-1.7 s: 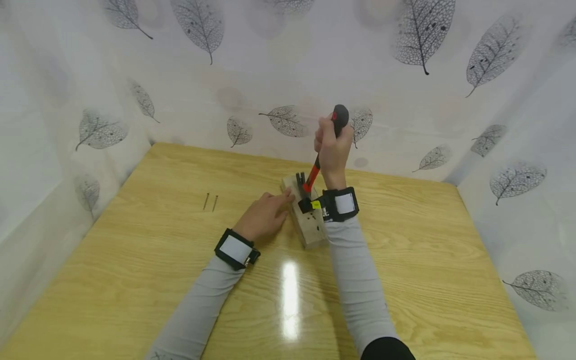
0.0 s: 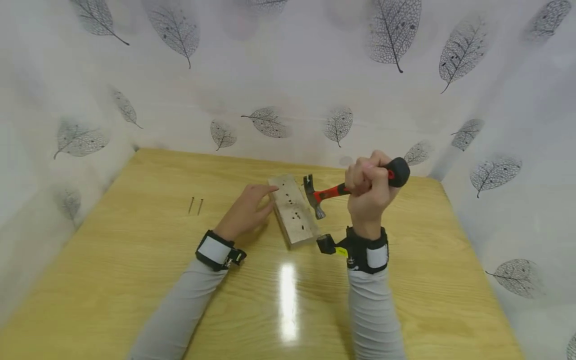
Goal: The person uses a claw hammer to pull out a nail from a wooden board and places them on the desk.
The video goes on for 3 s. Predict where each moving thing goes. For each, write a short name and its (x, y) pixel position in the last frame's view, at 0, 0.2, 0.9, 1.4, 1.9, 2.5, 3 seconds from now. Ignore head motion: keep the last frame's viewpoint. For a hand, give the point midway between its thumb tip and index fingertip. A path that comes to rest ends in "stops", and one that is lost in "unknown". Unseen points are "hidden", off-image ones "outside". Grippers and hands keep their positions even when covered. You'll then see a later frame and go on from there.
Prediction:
red and black claw hammer: (345, 189) (353, 190) (342, 200) (330, 200) (328, 201) (337, 201) (363, 207)
thin dark metal nail: hidden hidden hidden (286, 199) (282, 196) (226, 191) (220, 205)
left hand: (275, 197) (282, 197) (293, 200) (285, 205) (283, 199) (227, 196) (216, 210)
right hand: (364, 171) (378, 173) (364, 181) (358, 180) (351, 180) (360, 176) (389, 178)

